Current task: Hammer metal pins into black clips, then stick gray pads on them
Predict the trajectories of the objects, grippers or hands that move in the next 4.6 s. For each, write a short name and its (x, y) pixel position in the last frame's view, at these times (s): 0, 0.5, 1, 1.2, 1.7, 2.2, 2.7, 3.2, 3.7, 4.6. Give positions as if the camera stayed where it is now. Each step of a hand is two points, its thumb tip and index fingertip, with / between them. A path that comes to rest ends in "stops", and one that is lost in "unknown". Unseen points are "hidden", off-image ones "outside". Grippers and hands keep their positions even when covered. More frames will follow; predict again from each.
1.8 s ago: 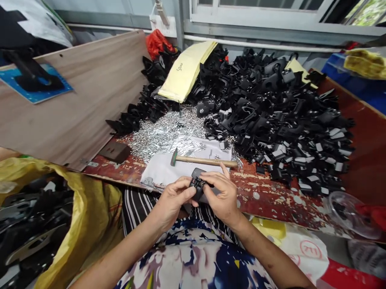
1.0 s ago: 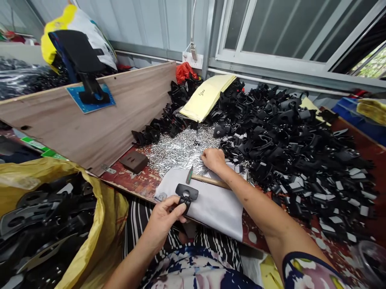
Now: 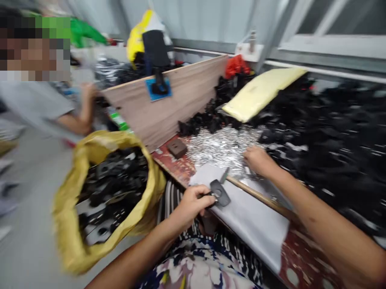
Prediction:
wooden-handled hammer: (252, 192) (252, 192) (252, 192) (252, 192) (252, 192) (247, 189) (246, 209) (229, 204) (224, 181) (233, 188)
black plastic clip: (219, 193) (211, 186) (213, 190) (212, 190) (214, 189) (194, 204) (204, 199) (203, 200) hidden hidden
small metal pin: hidden (222, 179) (208, 197) (209, 195) hidden hidden hidden hidden hidden hidden
left hand: (215, 198)/(209, 205) (202, 181)/(204, 191) (209, 188)/(209, 193) (208, 187)/(209, 193) (211, 192)/(207, 198) (197, 198)/(200, 196) (201, 191)/(206, 199) (202, 191)/(205, 196) (208, 187)/(209, 187) (214, 189)/(210, 195)

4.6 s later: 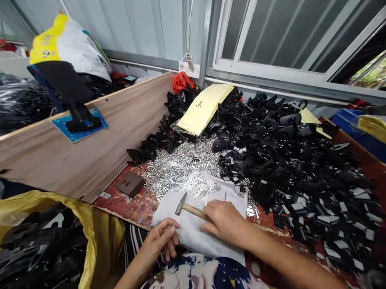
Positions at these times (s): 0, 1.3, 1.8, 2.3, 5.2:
wooden-handled hammer: (199, 213) (140, 187) stops
yellow sheet of gray pads: (312, 120) (312, 120) (332, 108) (209, 186) hidden
right hand: (204, 226)/(207, 220) (328, 132)/(330, 130) (338, 121)/(330, 121) (260, 210)/(249, 204) (189, 178)/(182, 174)

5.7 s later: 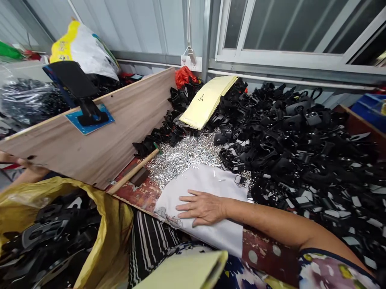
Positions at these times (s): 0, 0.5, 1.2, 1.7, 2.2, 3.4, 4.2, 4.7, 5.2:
yellow sheet of gray pads: hidden (175, 191) (180, 181) (181, 192) (175, 191) (169, 185) stops
black plastic clip: hidden hidden hidden hidden hidden (230, 198) (227, 207) (225, 207) (224, 206)
gray adhesive pad: hidden hidden hidden hidden hidden (218, 219) (227, 216) (225, 214) (223, 212)
right hand: (190, 218)/(180, 211) (253, 165)/(243, 158) (221, 252)/(234, 232) (218, 235)/(217, 216) (218, 228)/(217, 206) (232, 231)/(224, 227) (240, 215)/(242, 214) (238, 213)/(240, 213) (236, 211)/(237, 212)

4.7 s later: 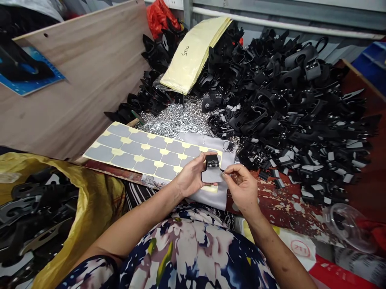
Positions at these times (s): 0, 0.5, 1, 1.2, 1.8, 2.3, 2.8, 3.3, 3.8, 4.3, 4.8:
black plastic clip: (211, 169) (210, 168) (205, 166) (203, 165) (201, 170) hidden hidden hidden hidden hidden hidden
gray adhesive pad: (212, 175) (210, 174) (209, 175) (206, 174) (200, 181) hidden hidden hidden hidden hidden hidden
black plastic clip: hidden hidden hidden hidden hidden hidden (251, 150) (205, 153) (218, 150) (217, 161) (215, 160)
gray adhesive pad: hidden hidden hidden hidden hidden (209, 168) (209, 168) (209, 168) (213, 168) (218, 169) (215, 167)
left hand: (205, 152)/(218, 154) (206, 158)/(214, 154) (211, 168)/(205, 157) (212, 168)/(204, 156) (207, 174)/(207, 166) unknown
right hand: (224, 174)/(226, 173) (222, 172)/(223, 173) (215, 175)/(216, 168) (212, 174)/(218, 166) (213, 177)/(210, 175) (202, 180)/(199, 169) (255, 145)/(258, 140) (223, 170)/(222, 166) (215, 187)/(209, 184) (231, 167)/(233, 166) (227, 166)/(228, 165)

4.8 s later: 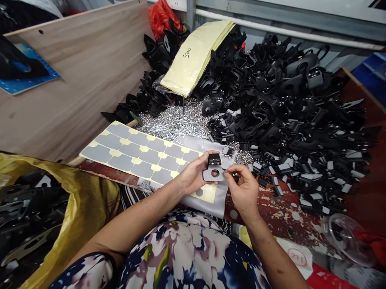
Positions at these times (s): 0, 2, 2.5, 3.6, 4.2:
black plastic clip: hidden (251, 164) (176, 158) (189, 174) (189, 174)
gray adhesive pad: (183, 182) (183, 182) (183, 182) (200, 179) (197, 180)
right hand: (226, 173)/(227, 172) (244, 168)/(252, 153) (195, 192)/(189, 191) (208, 176)/(209, 173) (208, 176)/(207, 175)

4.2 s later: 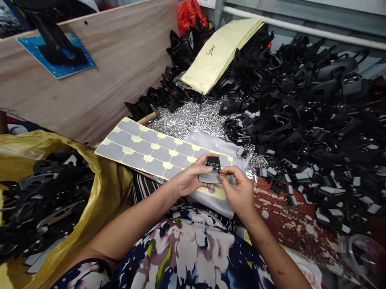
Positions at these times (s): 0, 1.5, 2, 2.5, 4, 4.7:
black plastic clip: hidden hidden hidden (232, 129) (200, 166) (198, 165)
left hand: (215, 168)/(218, 158) (212, 173)/(214, 165) unknown
right hand: (222, 175)/(222, 174) (220, 182)/(217, 181) (220, 185)/(219, 171) (238, 126)/(236, 128) (215, 172)/(220, 168) (210, 169)/(214, 168)

